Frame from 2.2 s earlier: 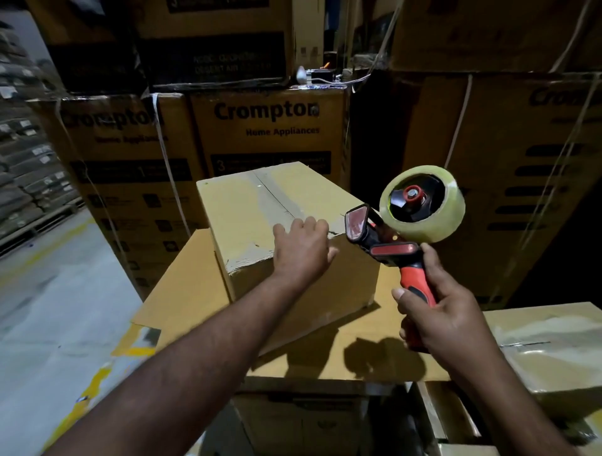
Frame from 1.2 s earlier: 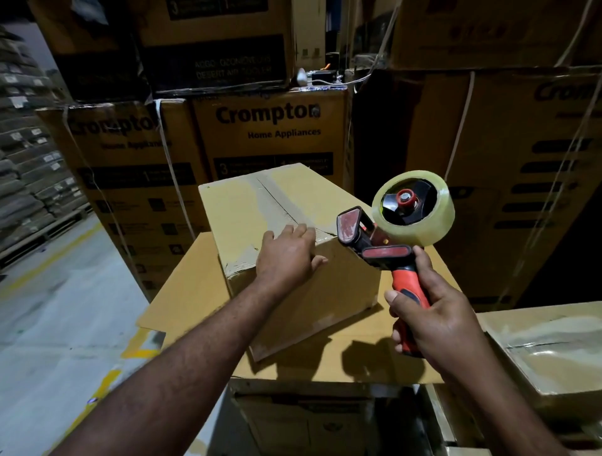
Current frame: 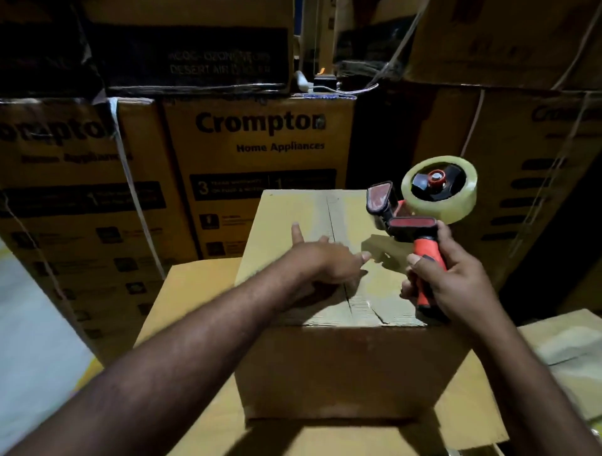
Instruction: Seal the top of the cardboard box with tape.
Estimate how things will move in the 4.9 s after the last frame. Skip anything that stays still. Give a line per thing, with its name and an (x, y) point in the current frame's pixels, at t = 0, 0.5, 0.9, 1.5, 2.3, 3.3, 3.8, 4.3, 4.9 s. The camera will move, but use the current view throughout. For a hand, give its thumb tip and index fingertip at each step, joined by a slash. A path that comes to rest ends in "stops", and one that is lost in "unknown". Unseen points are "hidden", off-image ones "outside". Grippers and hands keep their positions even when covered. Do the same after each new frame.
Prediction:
plain cardboard box: (343, 301) (343, 301) (343, 301) (343, 301) (330, 300) (340, 287) stops
red-handled tape dispenser with tape roll: (423, 221) (413, 219) (410, 220) (430, 218) (414, 229) (307, 214) (276, 217) (256, 218) (264, 242)
left hand: (366, 251)/(343, 242) (346, 204)/(326, 197) (341, 187)/(326, 191) (349, 211)/(336, 198) (356, 306)/(331, 304) (219, 179)/(265, 227) (236, 215)/(251, 226) (214, 232)/(218, 231) (199, 230)/(200, 233)
right hand: (411, 257)/(438, 215) (405, 258)/(429, 211) (407, 256)/(425, 214) (416, 257)/(450, 212) (396, 265)/(428, 223) (301, 284)/(327, 222) (295, 298)/(294, 232) (280, 300)/(277, 227) (287, 313)/(290, 245)

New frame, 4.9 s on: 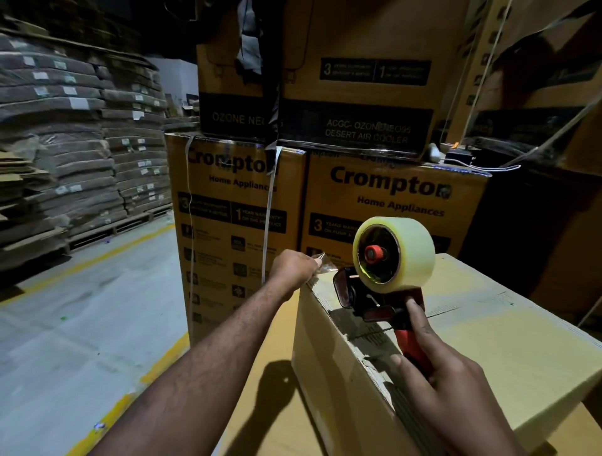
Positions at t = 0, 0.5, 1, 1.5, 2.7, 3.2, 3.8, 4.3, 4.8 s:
plain cardboard box: (442, 357) (442, 357) (442, 357) (442, 357) (436, 381) (453, 397) (460, 404) (456, 394) (470, 407)
red-handled tape dispenser with tape roll: (386, 290) (368, 287) (361, 293) (352, 285) (415, 361) (454, 411) outside outside outside
left hand: (316, 261)/(315, 263) (311, 271)/(309, 275) (312, 256)/(308, 257) (313, 269)/(311, 269) (355, 323)/(346, 294) (366, 340)/(365, 313) (394, 355)/(353, 315) (395, 350)/(343, 309) (389, 345)/(370, 309)
right hand: (387, 362)/(415, 300) (376, 345)/(391, 284) (373, 345)/(386, 282) (381, 335)/(367, 271) (458, 438)/(436, 342) outside/(478, 380) outside outside outside

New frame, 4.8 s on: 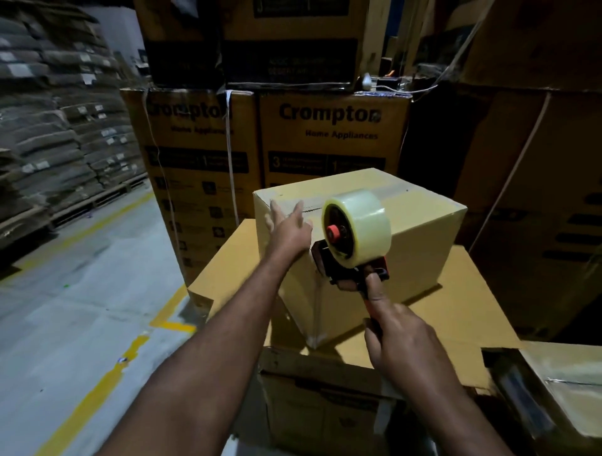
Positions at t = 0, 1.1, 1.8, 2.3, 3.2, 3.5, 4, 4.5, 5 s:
plain cardboard box: (357, 244) (357, 244) (357, 244) (357, 244) (357, 244) (357, 244) (357, 244) (340, 236) (323, 227)
red-handled tape dispenser with tape roll: (355, 259) (372, 299) (370, 316) (367, 325) (350, 318) (357, 320) (361, 331) (419, 270) (342, 171)
left hand: (311, 222)/(300, 203) (338, 264)/(334, 243) (336, 275)/(331, 235) (339, 284)/(322, 230) (321, 304)/(319, 241) (329, 307)/(322, 241) (336, 311)/(324, 242) (308, 251)/(295, 221) (307, 270)/(291, 226)
right hand: (359, 322)/(386, 264) (379, 361)/(414, 315) (372, 385)/(396, 331) (373, 387)/(400, 342) (361, 378)/(373, 323) (355, 377)/(375, 324) (356, 384)/(376, 332) (412, 318)/(444, 259) (333, 214)/(360, 173)

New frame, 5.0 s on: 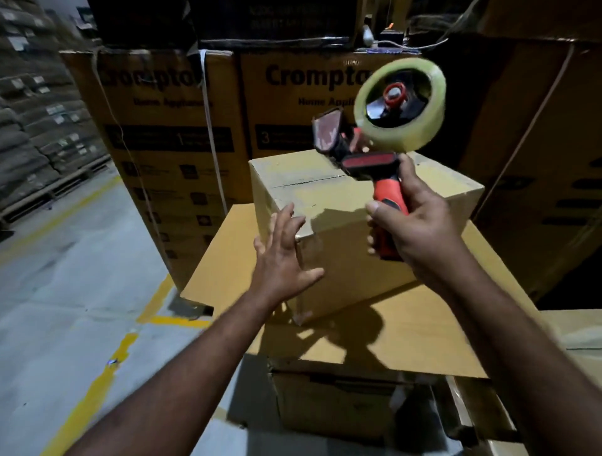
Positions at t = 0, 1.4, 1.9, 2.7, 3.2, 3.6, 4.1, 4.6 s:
plain cardboard box: (357, 224) (367, 219) (366, 232) (336, 246) stops
red-handled tape dispenser with tape roll: (381, 150) (337, 152) (333, 163) (439, 137) (530, 126) (503, 124) (468, 133) (443, 133)
left hand: (328, 269)/(305, 218) (331, 238)/(314, 225) (288, 255)/(281, 203) (389, 105)/(410, 145) (453, 143)/(466, 156) (435, 144)/(446, 139) (427, 135)/(419, 141) (411, 142)/(406, 148)
right hand: (372, 207)/(402, 151) (328, 196)/(352, 156) (325, 197)/(349, 163) (423, 198)/(458, 154) (510, 185)/(551, 139) (495, 179)/(530, 131) (463, 173)/(491, 128) (442, 169)/(466, 121)

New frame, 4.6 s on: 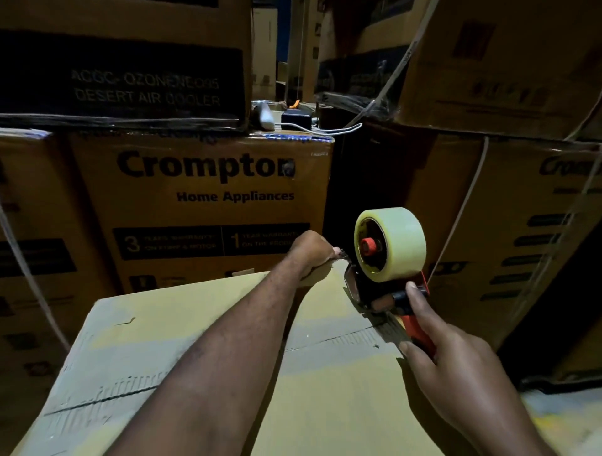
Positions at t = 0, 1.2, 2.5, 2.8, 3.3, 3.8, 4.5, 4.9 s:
plain cardboard box: (254, 381) (254, 381) (254, 381) (254, 381) (254, 393) outside outside outside
red-handled tape dispenser with tape roll: (386, 280) (385, 281) (475, 374) (505, 416) (531, 440) outside outside outside
left hand: (338, 249)/(333, 255) (342, 247)/(333, 254) (388, 312)/(396, 295) (394, 318)/(397, 295) outside/(415, 368) outside/(471, 421) outside/(476, 425) outside/(499, 437)
right hand: (393, 336)/(421, 273) (398, 335)/(409, 268) outside/(514, 361) outside/(549, 398) outside/(573, 414) outside outside outside

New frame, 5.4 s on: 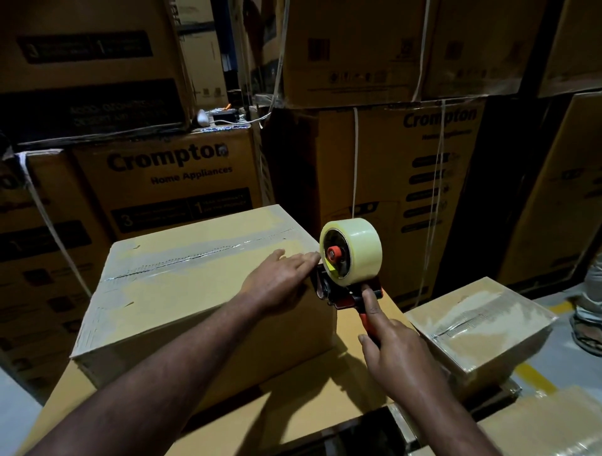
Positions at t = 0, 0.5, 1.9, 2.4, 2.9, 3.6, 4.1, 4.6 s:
red-handled tape dispenser with tape roll: (350, 280) (346, 286) (353, 294) (358, 308) (359, 312) (356, 321) (347, 312) (344, 306)
left hand: (305, 280)/(315, 245) (303, 279)/(317, 260) (321, 295)/(307, 243) (324, 309)/(312, 245) (324, 295)/(321, 251) (325, 294)/(322, 250) (321, 295)/(323, 249) (321, 289)/(317, 249)
right hand: (356, 327)/(380, 278) (355, 334)/(377, 285) (361, 345)/(383, 300) (367, 358)/(390, 310) (366, 365)/(384, 317) (363, 379)/(381, 330) (356, 373)/(366, 319) (348, 356)/(365, 307)

